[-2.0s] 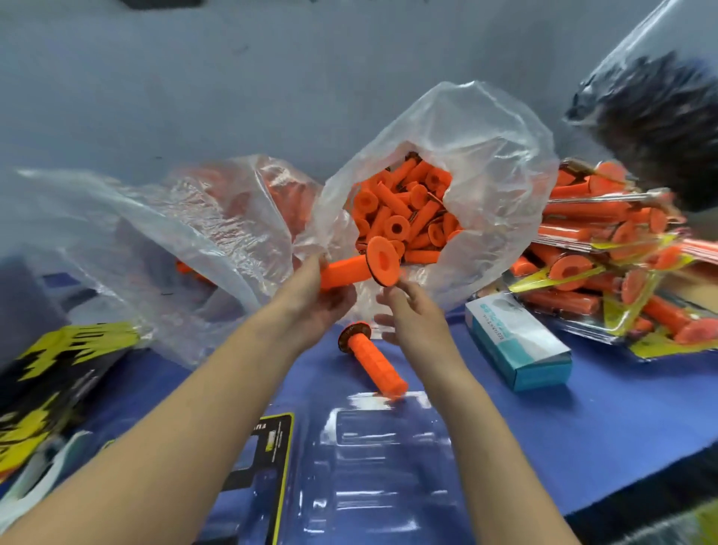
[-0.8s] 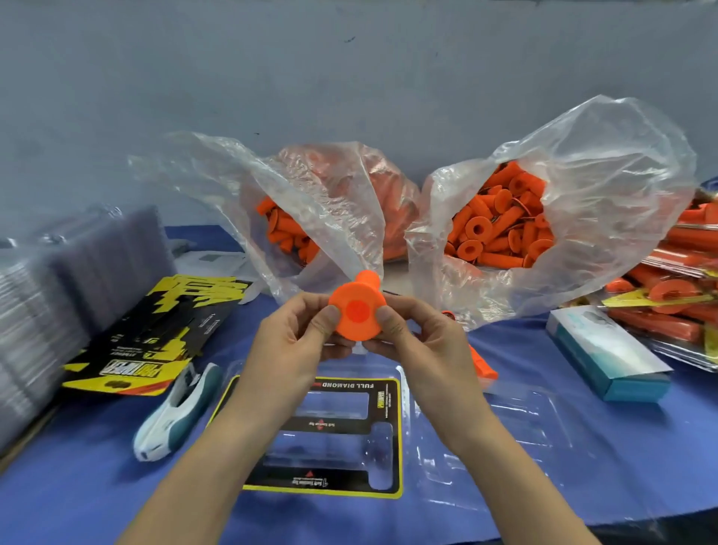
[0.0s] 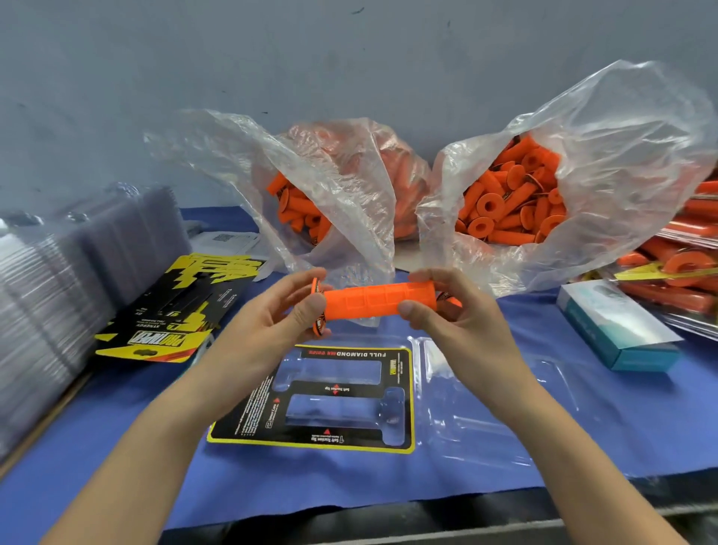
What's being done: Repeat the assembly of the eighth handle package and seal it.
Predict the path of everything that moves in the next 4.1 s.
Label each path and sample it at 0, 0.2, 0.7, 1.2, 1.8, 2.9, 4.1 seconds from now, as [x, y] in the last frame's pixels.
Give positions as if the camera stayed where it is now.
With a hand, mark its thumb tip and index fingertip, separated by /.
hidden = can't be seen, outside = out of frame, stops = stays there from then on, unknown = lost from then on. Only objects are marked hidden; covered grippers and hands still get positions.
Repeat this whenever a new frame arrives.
orange handlebar grip: [374, 301] [368, 316] [318, 344] [357, 310] [353, 403] [345, 408] [339, 402]
left hand: [320, 299]/[329, 270] [318, 321]/[326, 287] [332, 314]/[327, 258] [358, 348]/[357, 311] [341, 422]/[357, 387] [333, 414]/[345, 399] [396, 449]/[404, 434]
right hand: [399, 303]/[407, 278] [391, 328]/[405, 303] [347, 342]/[355, 277] [369, 324]/[388, 275] [412, 370]/[387, 357] [404, 392]/[378, 370] [409, 387]/[389, 371]

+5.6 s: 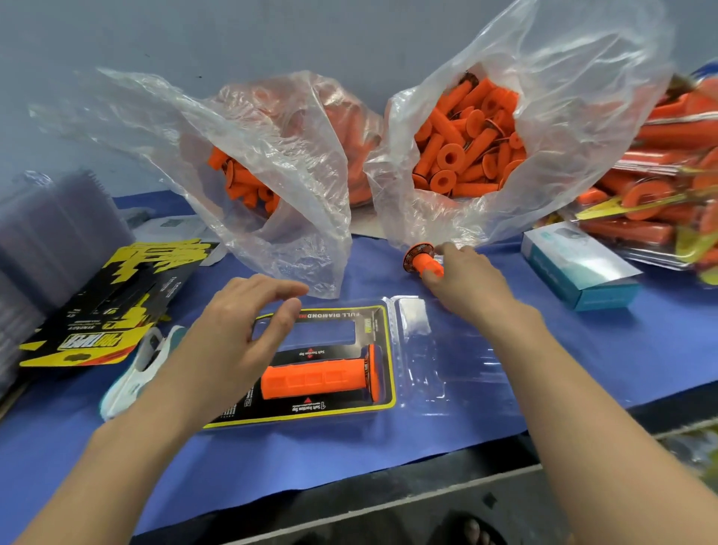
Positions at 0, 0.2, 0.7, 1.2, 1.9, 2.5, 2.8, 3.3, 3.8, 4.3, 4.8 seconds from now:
orange handlebar grip: [320, 378] [320, 378] [320, 378] [320, 378] [356, 370] [352, 355] [353, 357] [349, 347] [347, 342] [346, 344] [340, 363]
orange handlebar grip: [429, 265] [428, 268] [408, 236] [387, 258] [407, 284] [435, 271] [435, 271] [435, 271] [435, 271] [435, 271] [415, 263]
left hand: [299, 302]/[312, 292] [309, 310]/[322, 298] [352, 317]/[359, 301] [380, 288]/[375, 260] [388, 365]/[347, 368] [359, 354]/[339, 384] [363, 352]/[347, 382] [352, 347]/[350, 370] [346, 343]/[343, 366] [348, 346]/[351, 367] [370, 350]/[343, 376]
right hand: [428, 266]/[440, 255] [436, 273]/[441, 265] [426, 250]/[407, 221] [403, 279]/[377, 247] [432, 294]/[405, 263] [376, 367]/[359, 355] [371, 369]/[357, 362] [354, 377]/[349, 343] [353, 361]/[350, 349] [351, 371]/[350, 351] [418, 271]/[406, 250]

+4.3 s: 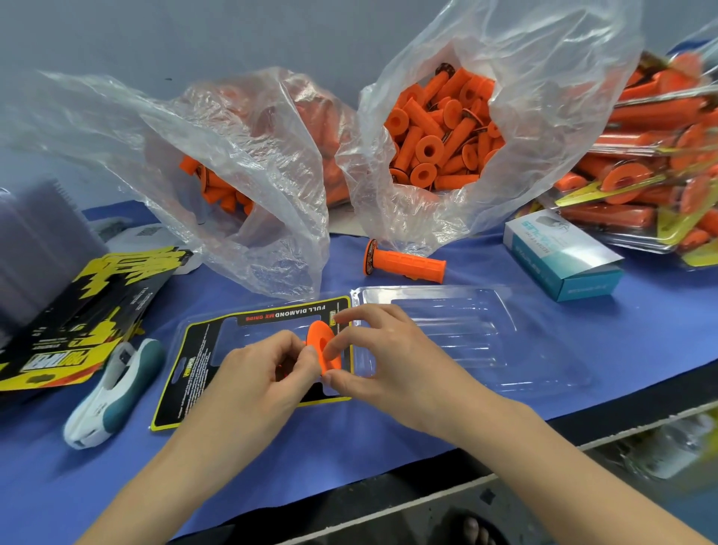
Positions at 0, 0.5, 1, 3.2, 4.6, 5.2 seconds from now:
orange handlebar grip: [317, 347] [312, 368] [298, 362] [298, 362] [298, 362] [290, 343]
orange handlebar grip: [405, 264] [387, 258] [375, 234] [396, 264] stops
orange handlebar grip: hidden hidden hidden [209, 163] [353, 268] [358, 311]
left hand: [315, 350]/[320, 372] [340, 353]/[314, 381] [312, 269]/[301, 258] [172, 145]/[170, 138] [326, 322]/[304, 327] [273, 327]/[267, 354]
right hand: [322, 375]/[321, 355] [392, 266]/[381, 246] [401, 253]/[375, 231] [349, 224]/[342, 212] [347, 286]/[359, 283] [339, 333]/[363, 320]

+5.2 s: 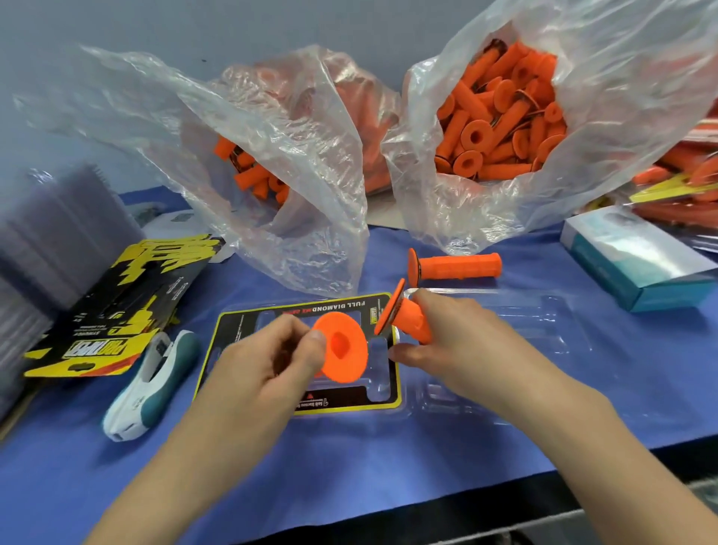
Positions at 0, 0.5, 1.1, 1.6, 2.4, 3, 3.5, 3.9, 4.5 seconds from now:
orange handlebar grip: [334, 348] [315, 334] [317, 330] [318, 329] [321, 325] [372, 349] [341, 357] stops
orange handlebar grip: [406, 316] [354, 330] [358, 336] [451, 299] [403, 293] [428, 256] [429, 248] [430, 271] [422, 294]
clear blister pack with printed card: [365, 360] [365, 360] [365, 360] [365, 360] [365, 360] [365, 360] [365, 360] [326, 340] [335, 341]
left hand: [322, 334]/[313, 362] [299, 321]/[299, 357] [306, 315]/[302, 359] [290, 309]/[290, 354] [293, 306]/[291, 349] [373, 326]/[364, 365] [382, 316]/[368, 362] [302, 335]/[295, 308] [346, 372]/[332, 313]
right hand: [385, 338]/[412, 326] [330, 363]/[331, 361] [347, 363]/[319, 355] [405, 245]/[418, 262] [370, 316]/[381, 315] [388, 276]/[406, 282] [406, 278]/[427, 274] [412, 281]/[429, 275] [401, 314]/[421, 296]

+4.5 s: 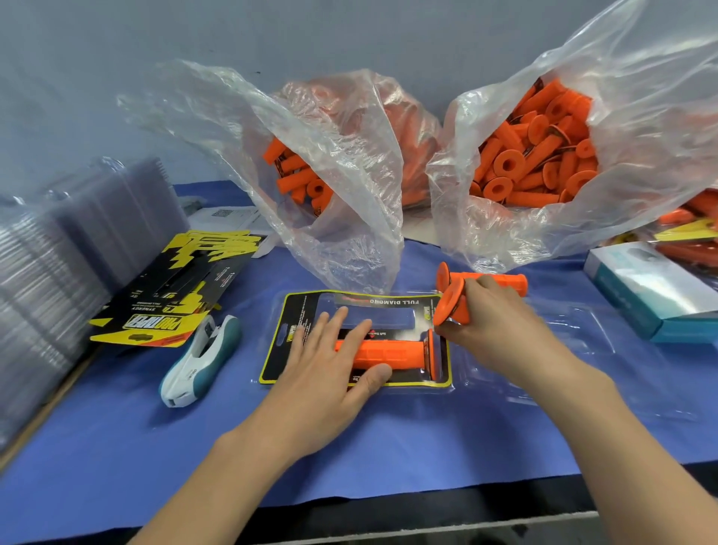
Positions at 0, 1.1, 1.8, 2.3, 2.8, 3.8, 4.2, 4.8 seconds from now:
orange handlebar grip: [387, 354] [387, 354] [387, 354] [387, 354] [387, 354] [387, 354] [390, 369] [403, 361]
orange handlebar grip: [455, 305] [341, 267] [360, 309] [360, 318] [360, 322] [360, 322] [385, 336] [382, 329]
clear blister pack with printed card: [370, 339] [372, 341] [372, 341] [372, 341] [365, 340] [370, 351] [366, 360] [374, 355]
left hand: [384, 366]/[369, 313] [309, 264]/[304, 281] [313, 296]/[308, 318] [318, 304]/[312, 298] [274, 300]/[272, 288] [270, 333]/[277, 351] [292, 341]/[301, 362] [299, 360]/[306, 368]
right hand: [434, 321]/[453, 306] [349, 283]/[344, 228] [423, 314]/[411, 295] [422, 311]/[406, 306] [476, 279]/[458, 268] [501, 358]/[509, 357] [421, 399]/[417, 389] [434, 399]/[423, 388]

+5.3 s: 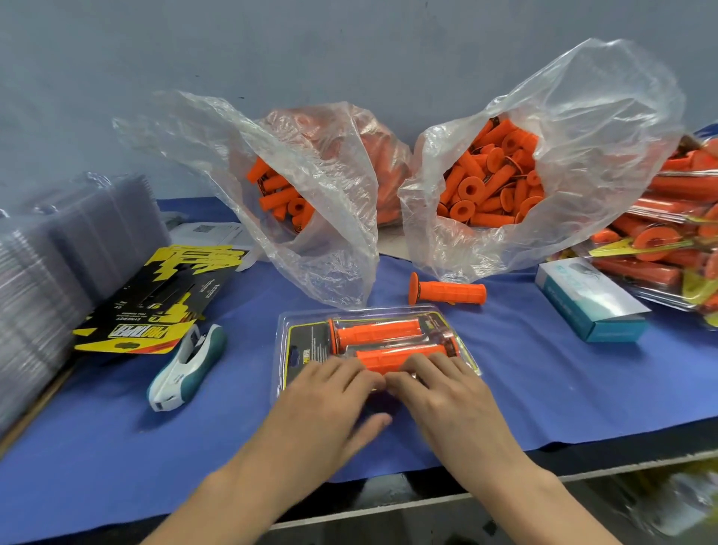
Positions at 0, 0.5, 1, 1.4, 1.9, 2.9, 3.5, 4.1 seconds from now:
orange handlebar grip: [398, 357] [414, 358] [408, 356] [409, 349] [408, 354] [407, 359] [433, 362] [429, 357]
orange handlebar grip: [375, 333] [398, 329] [387, 327] [387, 325] [388, 327] [390, 331] [394, 332] [388, 328]
clear blister pack with printed card: [372, 354] [394, 349] [383, 346] [384, 341] [383, 344] [382, 349] [387, 350] [389, 347]
teal and white stapler: [186, 367] [186, 367] [200, 347] [205, 375] [284, 419] [311, 403] [318, 416] [313, 414]
left hand: [384, 412]/[380, 394] [330, 387]/[308, 391] [220, 348]/[192, 343] [227, 352]/[206, 366] [304, 362]/[326, 395] [333, 348]/[352, 377] [341, 347]/[358, 387] [340, 350]/[361, 398]
right hand: [412, 392]/[390, 387] [419, 379]/[416, 383] [380, 390]/[373, 388] [383, 378]/[373, 375] [378, 379]/[371, 383] [375, 380]/[366, 386] [351, 374]/[335, 338] [357, 381]/[340, 340]

